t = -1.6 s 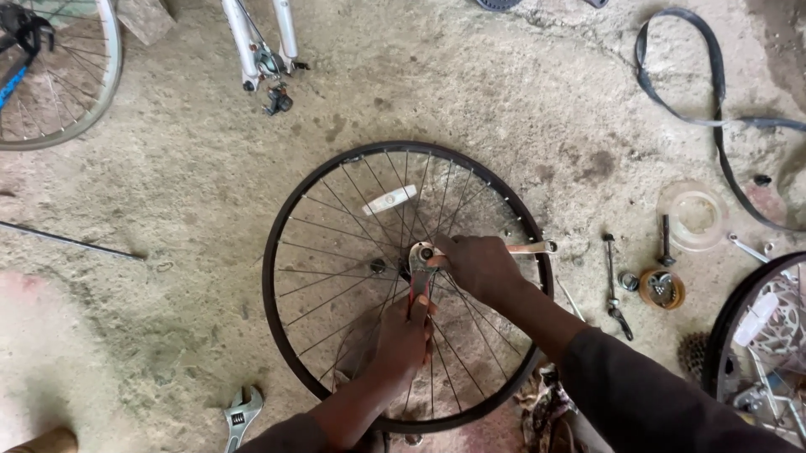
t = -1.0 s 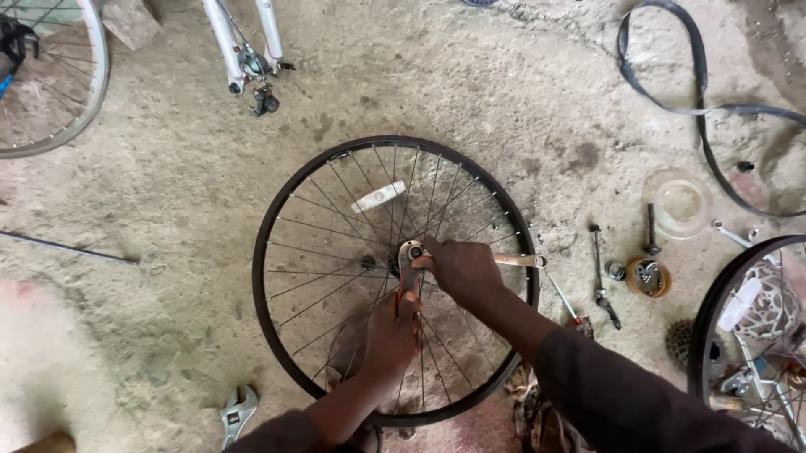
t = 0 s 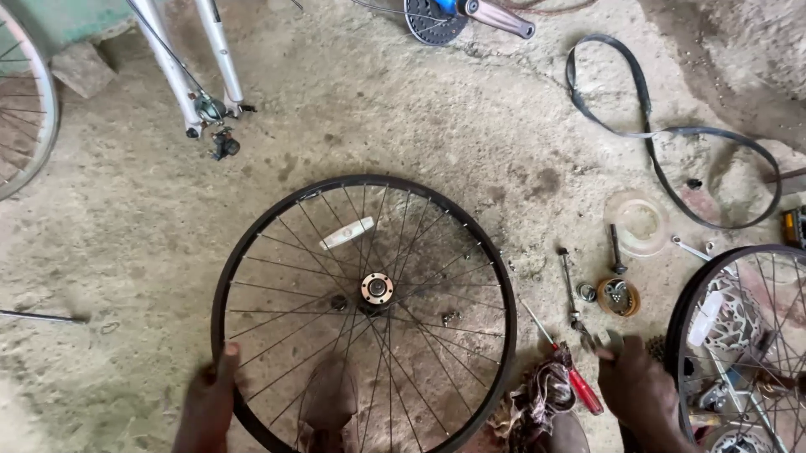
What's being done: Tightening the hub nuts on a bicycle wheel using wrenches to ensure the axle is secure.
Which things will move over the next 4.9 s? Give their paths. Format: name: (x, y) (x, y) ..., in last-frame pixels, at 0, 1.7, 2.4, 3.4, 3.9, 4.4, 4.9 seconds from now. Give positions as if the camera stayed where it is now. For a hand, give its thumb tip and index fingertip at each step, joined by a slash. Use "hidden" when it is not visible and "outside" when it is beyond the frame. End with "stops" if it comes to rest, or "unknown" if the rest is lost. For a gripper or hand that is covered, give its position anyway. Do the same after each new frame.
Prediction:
black bicycle wheel with white reflector: (365, 315) (337, 213) (372, 236) (391, 240) (393, 232) stops
flat cone wrench with red-edged handle: (597, 349) (594, 379) hidden hidden hidden hidden hidden
silver ring spanner: (617, 352) (625, 401) hidden hidden hidden hidden hidden
left hand: (236, 342)/(239, 362) (190, 328)/(183, 319) unknown
right hand: (605, 353)/(617, 355) (456, 323)/(466, 318) (473, 278)/(482, 255) (478, 269)/(484, 273) (479, 266)/(484, 267) (491, 269)/(492, 259) (478, 266)/(486, 260)

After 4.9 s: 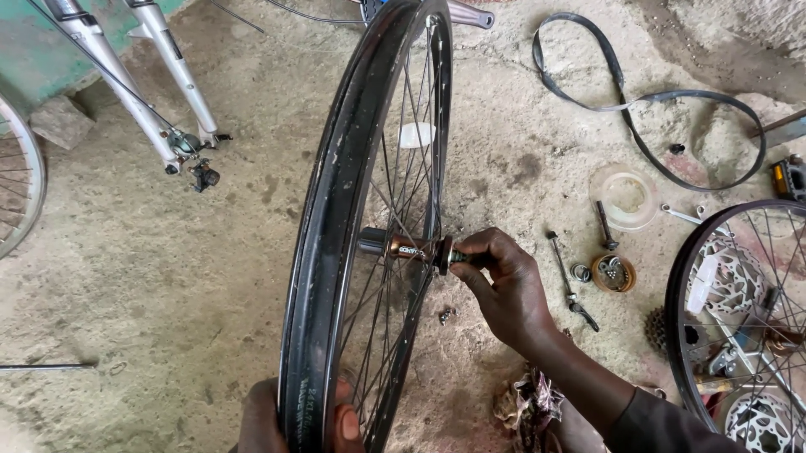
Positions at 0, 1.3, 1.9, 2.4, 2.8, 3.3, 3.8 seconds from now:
left hand: (344, 406)/(320, 389) (342, 390)/(317, 384) (344, 387)/(323, 388) (343, 389)/(320, 384) (341, 393)/(321, 389) (337, 386)/(316, 386) (332, 394)/(305, 383)

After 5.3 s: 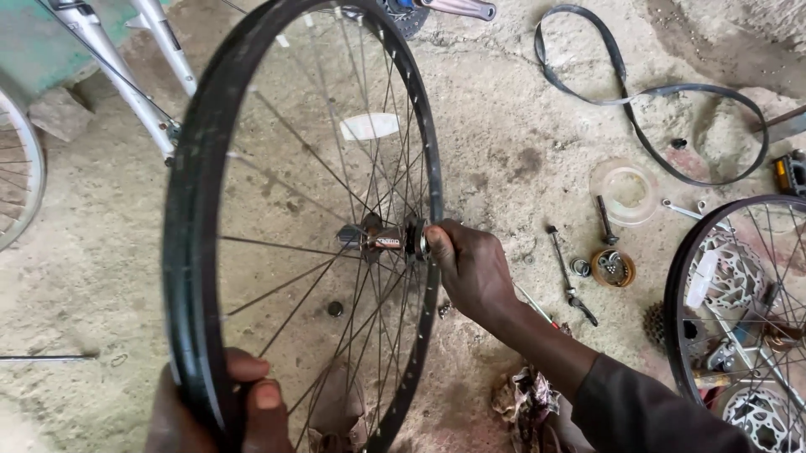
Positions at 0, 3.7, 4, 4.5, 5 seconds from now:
black bicycle wheel with white reflector: (312, 237) (372, 308) stops
flat cone wrench with red-edged handle: hidden hidden (522, 319) (313, 342) (348, 325)
silver ring spanner: hidden hidden (531, 327) (462, 298) (454, 309)
left hand: (264, 383)/(256, 376) (390, 423)/(390, 405) (432, 410)/(440, 384) (330, 348)/(336, 349) (347, 353)/(337, 347)

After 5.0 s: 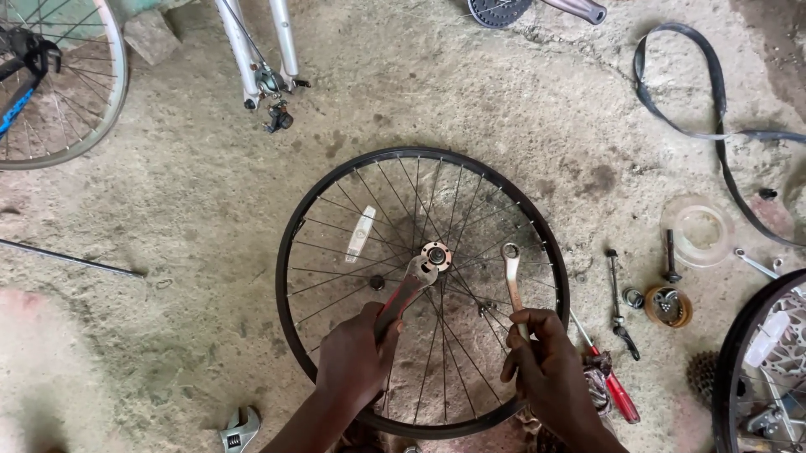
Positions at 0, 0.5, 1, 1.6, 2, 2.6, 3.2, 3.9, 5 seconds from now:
flat cone wrench with red-edged handle: (403, 299) (403, 295) (433, 311) (393, 263) (417, 288) (432, 300) (446, 312) (448, 311) (440, 307)
silver ring spanner: (518, 308) (515, 315) (500, 329) (501, 342) (504, 305) (503, 288) (481, 306) (491, 302) (507, 270)
left hand: (398, 327)/(387, 319) (400, 320)/(395, 315) (437, 341)/(437, 333) (382, 276)/(379, 266) (419, 303)/(417, 302) (414, 301)/(455, 312) (436, 311)/(474, 333) (437, 310)/(468, 335) (429, 306)/(454, 345)
right hand: (513, 337)/(511, 326) (510, 344)/(508, 333) (497, 356)/(494, 352) (496, 364)/(493, 360) (504, 330)/(508, 291) (504, 311)/(495, 282) (478, 338)/(481, 293) (492, 323)/(492, 283) (512, 286)/(495, 258)

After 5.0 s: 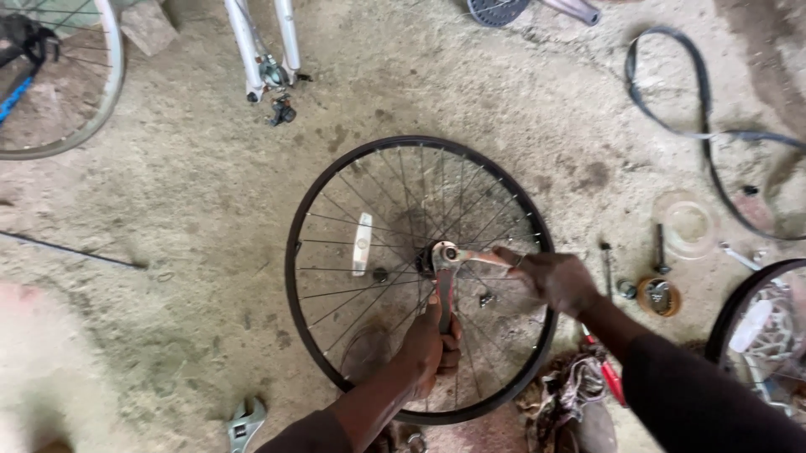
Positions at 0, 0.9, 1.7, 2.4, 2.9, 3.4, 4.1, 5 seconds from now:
black bicycle wheel with white reflector: (422, 278) (425, 278) (596, 242) (378, 209) (383, 216) (387, 217) (393, 214) (482, 221)
flat cone wrench with red-edged handle: (446, 297) (422, 254) (466, 259) (383, 228) (389, 232) (390, 230) (393, 232) (421, 242)
silver ring spanner: (510, 262) (610, 287) outside hidden hidden hidden hidden (582, 254)
left hand: (435, 297)/(460, 333) (423, 293)/(406, 242) (495, 260)/(466, 215) (407, 238)/(396, 239) (406, 242)/(399, 229) (407, 244)/(398, 237) (410, 243)/(404, 248) (454, 252)/(442, 240)
right hand: (514, 277)/(499, 250) (595, 289)/(572, 300) outside (594, 280)/(551, 250) (497, 268)/(481, 266) (497, 269)/(480, 275) (498, 264)/(482, 278) (593, 232)/(579, 243)

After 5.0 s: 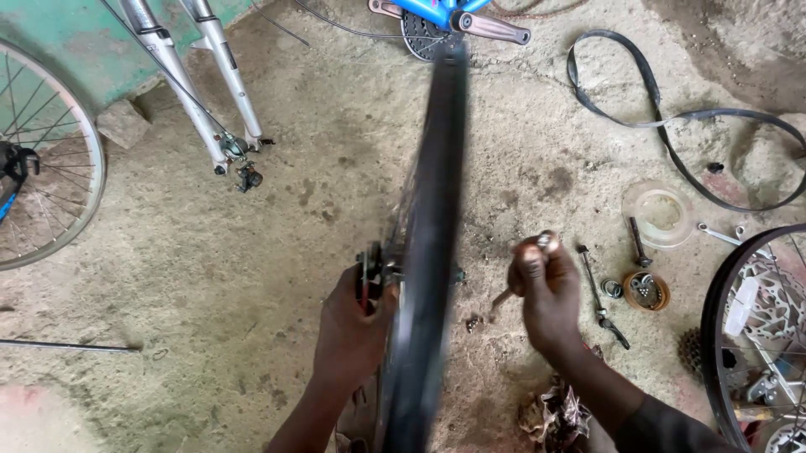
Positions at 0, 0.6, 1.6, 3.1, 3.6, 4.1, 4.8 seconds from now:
black bicycle wheel with white reflector: (422, 258) (408, 312) (423, 322) stops
flat cone wrench with red-edged handle: (365, 289) (407, 304) (429, 309) (432, 323) (443, 332) (427, 336) (676, 364)
silver ring spanner: (523, 274) (638, 303) (505, 278) (508, 310) (511, 330) (511, 312) (679, 388)
left hand: (397, 293)/(388, 282) (413, 324)/(391, 276) (433, 319)/(423, 282) (433, 332)/(448, 352) (445, 336)/(461, 354) (434, 343)/(436, 371) (300, 355)/(267, 361)
right hand: (528, 250)/(518, 263) (647, 241)/(636, 248) (455, 293)/(457, 285) (456, 301)/(474, 304) (453, 306)/(472, 308) (481, 281)/(482, 294) (662, 351)/(668, 362)

